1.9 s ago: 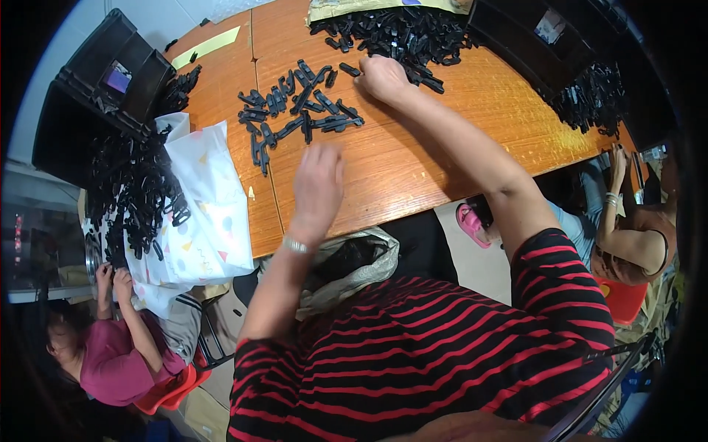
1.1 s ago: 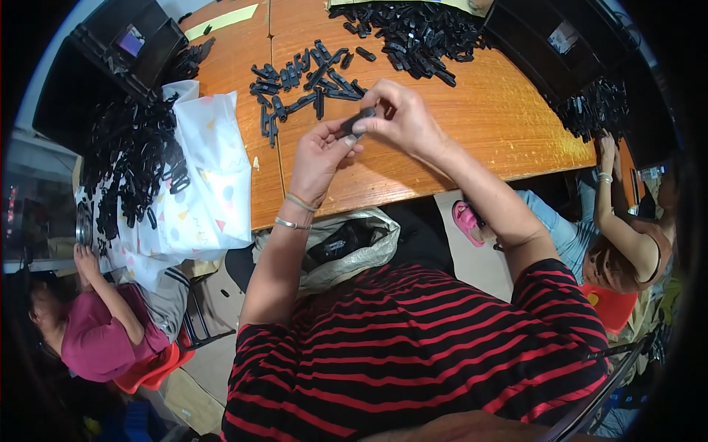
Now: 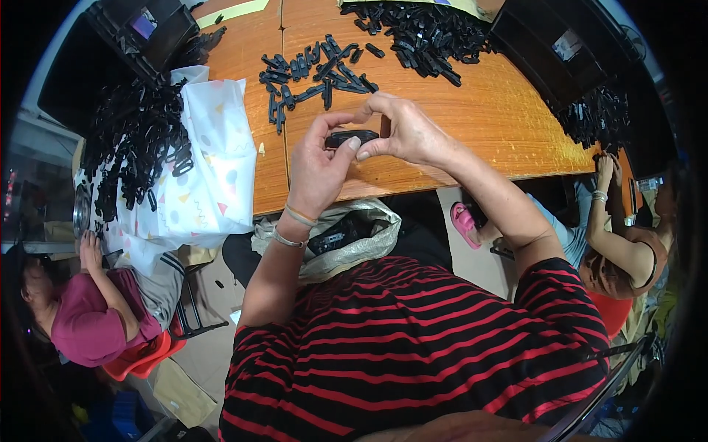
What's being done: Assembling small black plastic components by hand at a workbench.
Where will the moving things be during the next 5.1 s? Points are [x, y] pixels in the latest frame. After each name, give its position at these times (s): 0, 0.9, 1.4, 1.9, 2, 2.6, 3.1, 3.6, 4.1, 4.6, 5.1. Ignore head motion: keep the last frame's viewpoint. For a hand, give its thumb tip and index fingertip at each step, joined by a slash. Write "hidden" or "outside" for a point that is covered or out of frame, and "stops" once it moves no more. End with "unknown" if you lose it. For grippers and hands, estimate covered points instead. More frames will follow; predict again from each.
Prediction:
long black plastic clip: [343, 139] [340, 206] hidden hidden hidden hidden hidden hidden hidden hidden hidden
short black plastic cap: [364, 136] [356, 203] hidden hidden hidden hidden hidden hidden hidden hidden hidden
long black plastic clip: [327, 96] [327, 96] [327, 96] [335, 98] [340, 102] [330, 126] [326, 126] [326, 130] [328, 143] hidden hidden
short black plastic cap: [375, 51] [375, 51] [375, 51] [375, 66] [359, 78] [345, 113] [337, 123] [332, 127] [335, 142] hidden hidden
left hand: [356, 139]/[349, 118] [342, 211]/[340, 201] [334, 168]/[331, 163] [328, 104]/[321, 100] [331, 113]/[325, 110] [331, 129]/[322, 117] [335, 130]/[321, 108] [335, 135]/[323, 112] [334, 146]/[324, 124] [335, 242]/[337, 226] [358, 114]/[357, 102]
right hand: [359, 148]/[365, 126] [365, 200]/[366, 183] [376, 58]/[383, 52] [376, 74]/[385, 68] [361, 86]/[370, 80] [347, 120]/[348, 111] [346, 133]/[348, 120] [335, 142]/[342, 126] [332, 154]/[340, 142] [367, 141]/[371, 138] [347, 60]/[358, 56]

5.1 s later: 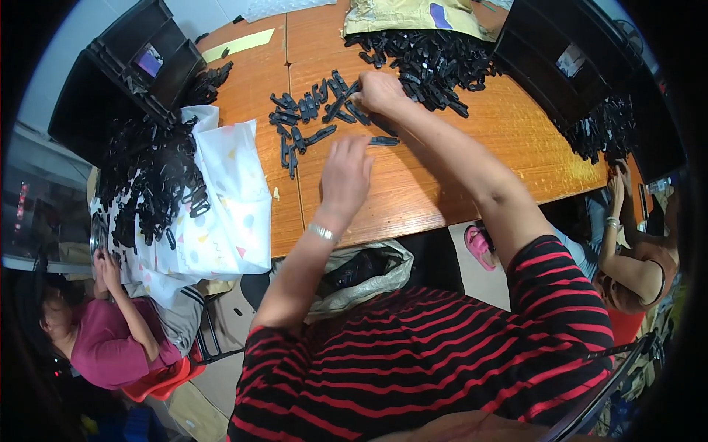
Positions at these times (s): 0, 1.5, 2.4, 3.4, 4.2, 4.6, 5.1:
long black plastic clip: [383, 140] [368, 173] [364, 181] [351, 205] hidden hidden hidden
short black plastic cap: hidden [383, 171] [373, 178] [358, 204] hidden hidden hidden
long black plastic clip: [320, 135] [320, 135] [320, 135] [320, 135] [320, 135] [327, 129] [360, 149]
short black plastic cap: hidden hidden hidden hidden hidden [420, 137] [373, 149]
left hand: [370, 154]/[368, 143] [377, 173]/[373, 160] [379, 181]/[369, 161] [359, 198]/[358, 193] [347, 214]/[347, 213] [322, 133]/[318, 124] [365, 159]/[350, 141]
right hand: [357, 95]/[367, 90] [388, 171]/[387, 159] [379, 181]/[379, 162] [356, 216]/[357, 190] [439, 115]/[441, 107] [428, 141]/[429, 131] [373, 155]/[377, 144]

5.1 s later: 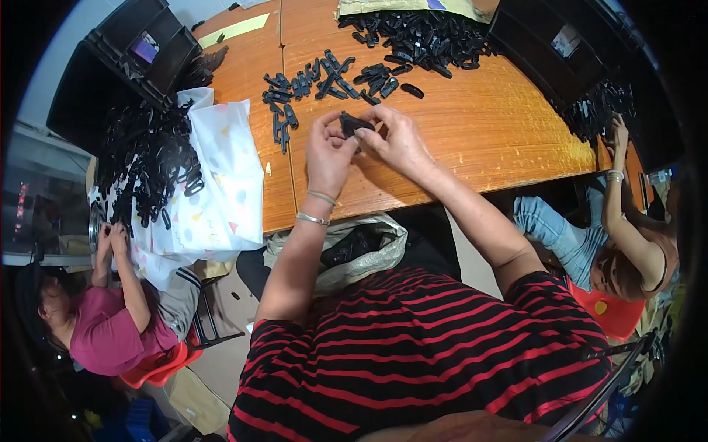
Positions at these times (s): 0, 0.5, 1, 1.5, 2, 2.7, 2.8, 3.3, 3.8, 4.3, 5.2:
long black plastic clip: [348, 125] [348, 144] [340, 139] [337, 145] [333, 171] hidden hidden hidden hidden hidden hidden
short black plastic cap: [362, 125] [360, 128] [355, 138] [349, 142] [345, 170] hidden hidden hidden hidden hidden hidden
long black plastic clip: [284, 138] [284, 138] [284, 138] [284, 138] [284, 138] [285, 131] [299, 127] [332, 130] [341, 148] [334, 146] [332, 149]
short black plastic cap: [412, 90] [412, 90] [412, 90] [412, 90] [412, 90] [412, 90] [412, 90] [402, 95] [346, 136] [343, 142] [348, 148]
left hand: [355, 135]/[340, 118] [348, 143]/[342, 125] [350, 144]/[339, 121] [355, 150]/[339, 127] [341, 169]/[338, 154] [287, 137]/[280, 135] [297, 135]/[291, 133] [329, 137]/[329, 132] [330, 139]/[342, 132] [339, 151]/[334, 129] [342, 157]/[332, 135]
right hand: [361, 131]/[365, 119] [363, 138]/[362, 126] [362, 147]/[361, 133] [355, 143]/[356, 123] [341, 180]/[349, 164] [369, 195]/[371, 185] [395, 132]/[401, 124] [404, 97]/[403, 87] [358, 139]/[355, 124] [353, 146]/[352, 129] [360, 149]/[360, 134]

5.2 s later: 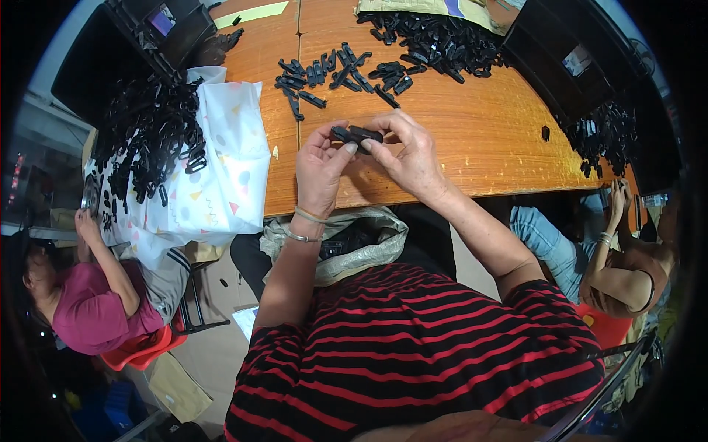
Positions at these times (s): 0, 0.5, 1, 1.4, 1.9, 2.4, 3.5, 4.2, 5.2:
long black plastic clip: [346, 136] [349, 136] [353, 145] [350, 205] hidden hidden hidden hidden hidden
short black plastic cap: [366, 135] [362, 138] [363, 145] [359, 207] hidden hidden hidden hidden hidden
long black plastic clip: [294, 106] [294, 106] [294, 106] [294, 106] [287, 101] [332, 110] [346, 122] [348, 137] hidden
short black plastic cap: [403, 85] [403, 85] [403, 85] [403, 85] [403, 85] [398, 92] [362, 122] [357, 138] hidden
long black plastic clip: [312, 99] [312, 99] [312, 99] [312, 99] [312, 99] [312, 99] [312, 99] [312, 99] [342, 100]
left hand: [354, 146]/[345, 123] [360, 146]/[345, 120] [364, 152]/[358, 135] [336, 184]/[338, 177] [298, 107]/[288, 101] [323, 120]/[314, 115] [360, 131]/[353, 114] [360, 145]/[356, 133] [329, 106]/[324, 99]
right hand: [373, 140]/[375, 125] [371, 147]/[375, 134] [361, 158]/[368, 142] [357, 221]/[365, 203] [382, 152]/[387, 146] [405, 97]/[404, 86] [369, 132]/[367, 119] [352, 151]/[358, 132] [402, 111]/[402, 102]

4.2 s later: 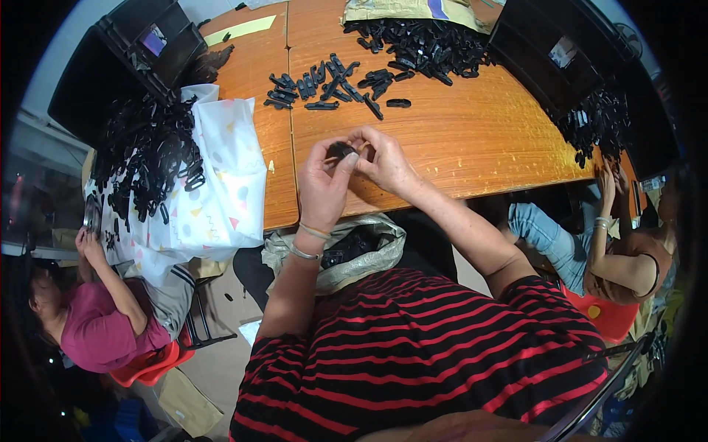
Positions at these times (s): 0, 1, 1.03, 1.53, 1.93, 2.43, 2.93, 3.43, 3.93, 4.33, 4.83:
long black plastic clip: [321, 106] [333, 112] [336, 112] [346, 129] [349, 140] [345, 138] [344, 139] [347, 142] [343, 147] hidden hidden
short black plastic cap: [398, 103] [394, 106] [396, 105] [363, 120] [362, 133] [360, 133] [359, 137] [366, 140] [361, 147] hidden hidden
left hand: [353, 155]/[348, 143] [322, 118]/[317, 112] [325, 119]/[320, 112] [346, 132]/[342, 125] [359, 144]/[351, 128] [354, 140]/[348, 125] [353, 141]/[347, 125] [359, 145]/[348, 124] [350, 149]/[339, 129] [352, 228]/[350, 217] [363, 173]/[368, 163]
right hand: [346, 161]/[351, 143] [393, 118]/[393, 109] [397, 113]/[396, 103] [372, 122]/[368, 108] [369, 137]/[367, 124] [365, 139]/[359, 124] [366, 144]/[358, 126] [360, 153]/[365, 133] [356, 160]/[365, 145] [370, 194]/[372, 183] [387, 96]/[384, 89]

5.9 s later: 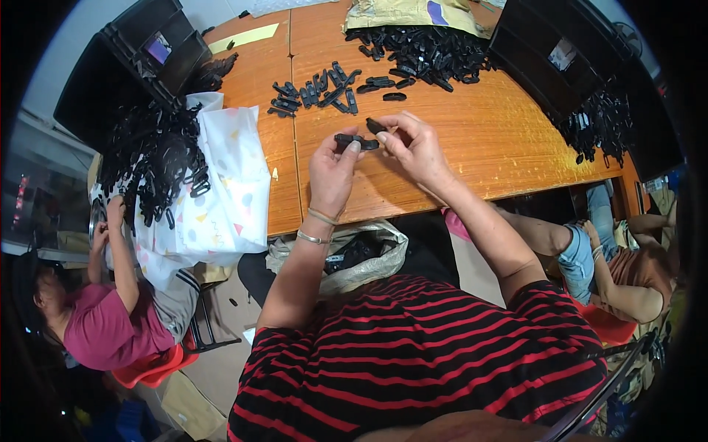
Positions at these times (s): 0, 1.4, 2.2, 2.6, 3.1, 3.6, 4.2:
short black plastic cap: [394, 97] [394, 97] [397, 114] [382, 117] [358, 122] [350, 133] [345, 140]
left hand: [358, 143]/[355, 128] [353, 244]/[353, 236] [331, 103]/[331, 88] [324, 107]/[324, 100] [344, 130]/[342, 118] [349, 137]/[344, 122] [353, 143]/[351, 131]
right hand: [378, 137]/[375, 126] [374, 173]/[371, 160] [404, 119]/[400, 114] [406, 124]/[408, 121] [364, 129]/[361, 118] [356, 142]/[355, 129] [348, 150]/[354, 137]

